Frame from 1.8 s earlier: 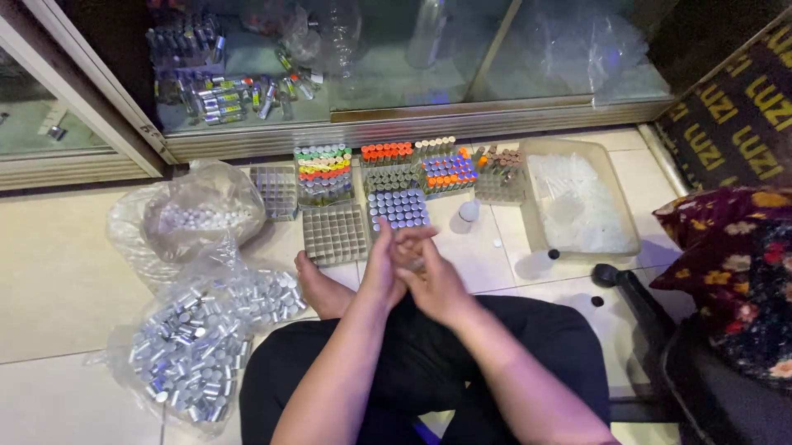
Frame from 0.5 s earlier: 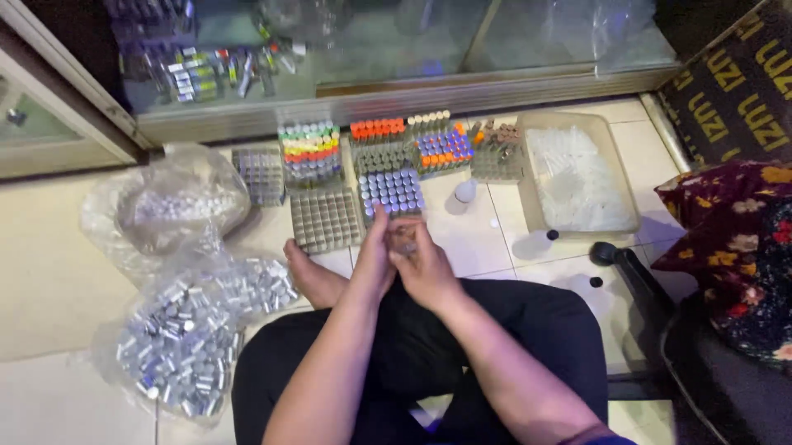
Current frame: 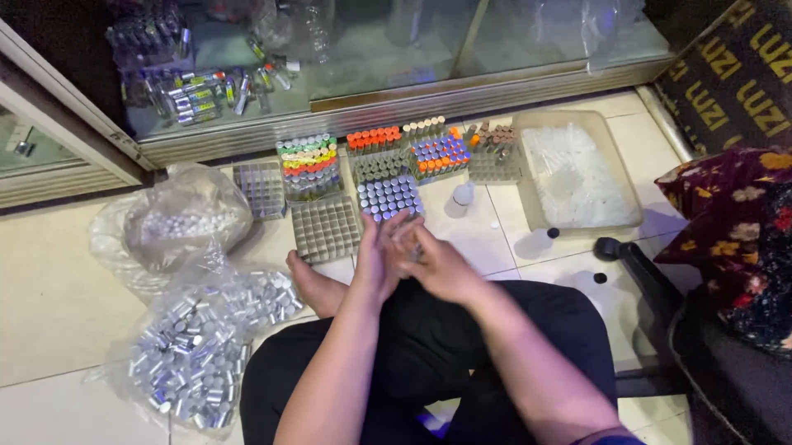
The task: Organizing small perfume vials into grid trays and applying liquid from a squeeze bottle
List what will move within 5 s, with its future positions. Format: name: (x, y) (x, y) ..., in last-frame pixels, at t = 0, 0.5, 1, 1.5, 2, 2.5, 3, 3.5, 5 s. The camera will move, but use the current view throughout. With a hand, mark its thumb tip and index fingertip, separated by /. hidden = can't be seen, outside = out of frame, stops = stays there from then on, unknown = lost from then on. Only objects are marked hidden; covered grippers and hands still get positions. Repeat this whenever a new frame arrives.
glass vial with silver cap: (412, 251) (425, 248) (460, 225) (502, 205) (527, 194) (456, 218) (415, 256) (403, 258) (464, 180)
left hand: (359, 213)/(411, 210) (353, 211)/(398, 202) (332, 203)/(382, 195) (317, 204)/(365, 194) (324, 205)/(370, 195) (330, 209)/(382, 193) (384, 218)/(423, 219) (357, 211)/(417, 214) (292, 214)/(356, 183)
right hand: (405, 265)/(410, 245) (414, 257)/(415, 237) (441, 236)/(452, 220) (471, 215)/(493, 200) (467, 213)/(488, 198) (449, 224)/(477, 213) (397, 264)/(405, 247) (393, 269)/(398, 247) (409, 206)/(424, 192)

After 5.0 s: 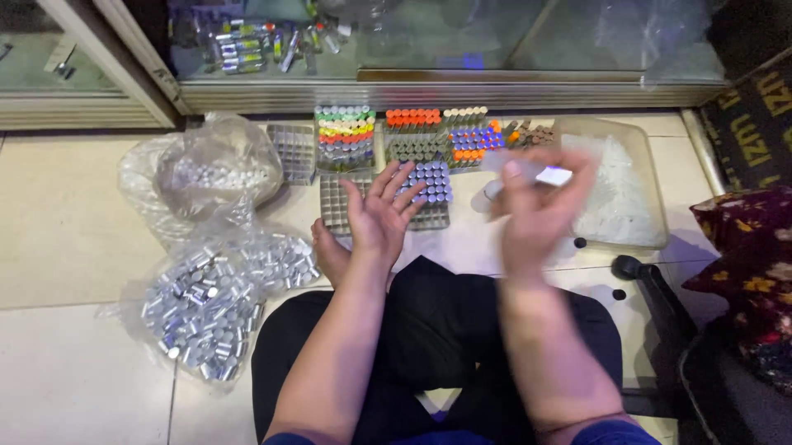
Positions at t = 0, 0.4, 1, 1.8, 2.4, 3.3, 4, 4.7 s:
glass vial with silver cap: (532, 172) (528, 196) (444, 221) (434, 229) (405, 205) stops
left hand: (341, 179)/(407, 158) (355, 173)/(409, 160) (377, 182)/(438, 181) (397, 174)/(428, 186) (379, 177)/(376, 170) (378, 178)/(377, 176) (413, 196)/(423, 199) (502, 263)/(504, 238)
right hand: (469, 190)/(486, 178) (468, 201)/(488, 185) (430, 227)/(445, 217) (415, 235)/(429, 220) (399, 214)/(407, 199) (404, 224)/(403, 208) (472, 258)/(454, 209) (523, 198)/(485, 199)

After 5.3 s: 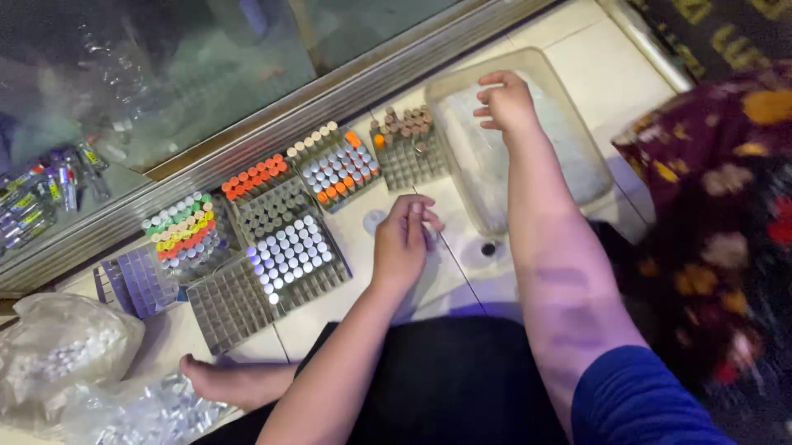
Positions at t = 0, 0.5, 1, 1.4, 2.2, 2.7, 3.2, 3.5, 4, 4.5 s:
clear glass vial: hidden hidden (395, 173) (325, 278) (262, 292) (264, 294) (272, 296) stops
translucent plastic squeeze bottle: (375, 222) (375, 222) (375, 222) (378, 223) (384, 225) (344, 236) (302, 274) stops
left hand: (416, 206)/(433, 211) (385, 231)/(399, 215) (348, 252)/(339, 223) (322, 282)/(331, 275) (277, 281)/(285, 278) (278, 285)/(284, 287) (285, 292)/(290, 296) (286, 291)/(290, 296) (289, 290)/(293, 296) (291, 289)/(297, 293)
right hand: (490, 103)/(480, 86) (450, 127)/(438, 120) (397, 166)/(400, 150) (321, 280)/(322, 264) (367, 240)/(380, 209) (335, 252)/(342, 217) (316, 285)/(291, 248) (319, 282)/(287, 249) (323, 278)/(287, 251) (324, 277)/(286, 253)

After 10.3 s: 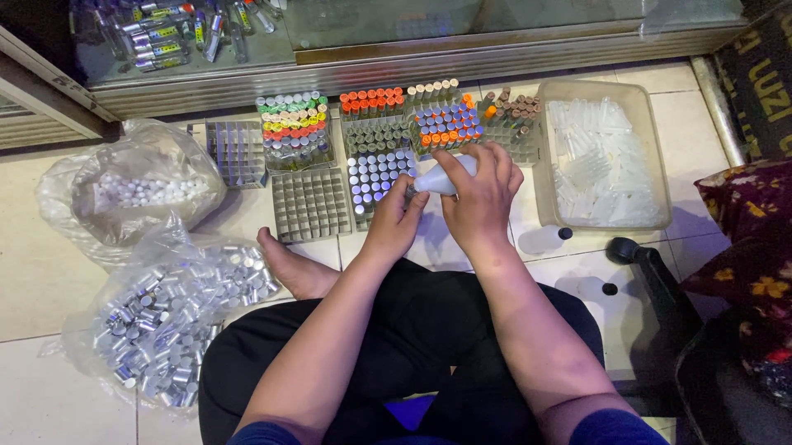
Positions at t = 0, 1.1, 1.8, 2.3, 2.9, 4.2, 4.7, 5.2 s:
clear glass vial: (410, 193) (417, 202) (399, 197) (336, 212) (130, 252) (113, 264) (145, 255) (356, 224)
translucent plastic squeeze bottle: (444, 176) (485, 165) (457, 181) stops
small white roller-ball plug: hidden hidden hidden hidden hidden (162, 199) (219, 191) (415, 204)
left hand: (425, 191)/(423, 198) (432, 201)/(431, 205) (419, 197)/(417, 190) (357, 211)/(355, 202) (156, 239)/(150, 231) (134, 249)/(129, 243) (170, 239)/(166, 231) (377, 223)/(377, 212)
right hand: (450, 189)/(435, 157) (463, 178)/(481, 151) (439, 195)/(452, 168) (502, 167)/(506, 165) (189, 207)/(166, 196) (165, 203)/(162, 198) (214, 194)/(221, 181) (412, 214)/(408, 193)

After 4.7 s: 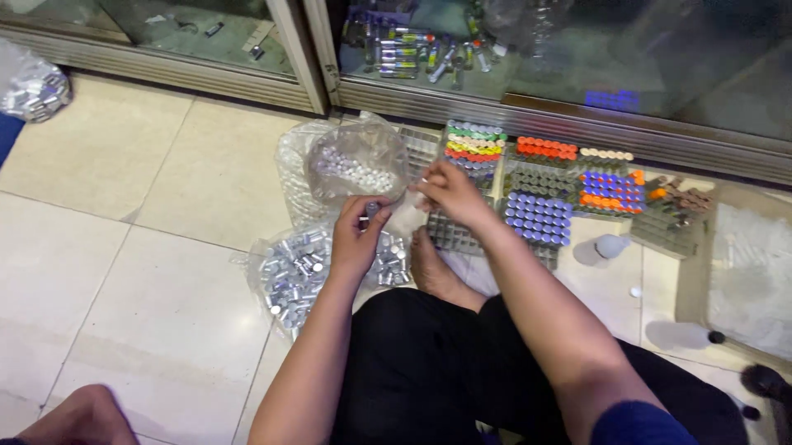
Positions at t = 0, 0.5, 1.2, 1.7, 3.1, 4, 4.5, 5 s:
clear glass vial: (369, 213) (546, 249) (554, 260) (566, 277) (566, 273) (599, 275) (598, 270) (593, 268)
small white roller-ball plug: (421, 183) (615, 251) (588, 258) hidden (569, 270) (600, 272) (598, 268) (592, 265)
left hand: (390, 208)/(389, 200) (568, 255)/(569, 245) (573, 268)/(571, 256) (569, 280)/(575, 273) (568, 284)/(576, 278) (535, 277)/(534, 272) (403, 210)/(398, 201) (372, 206)/(359, 197)
right hand: (419, 184)/(424, 176) (609, 259)/(611, 239) (592, 263)/(588, 251) (582, 274)/(582, 275) (570, 278)/(573, 269) (595, 279)/(595, 271) (593, 276)/(593, 267) (587, 274)/(586, 265)

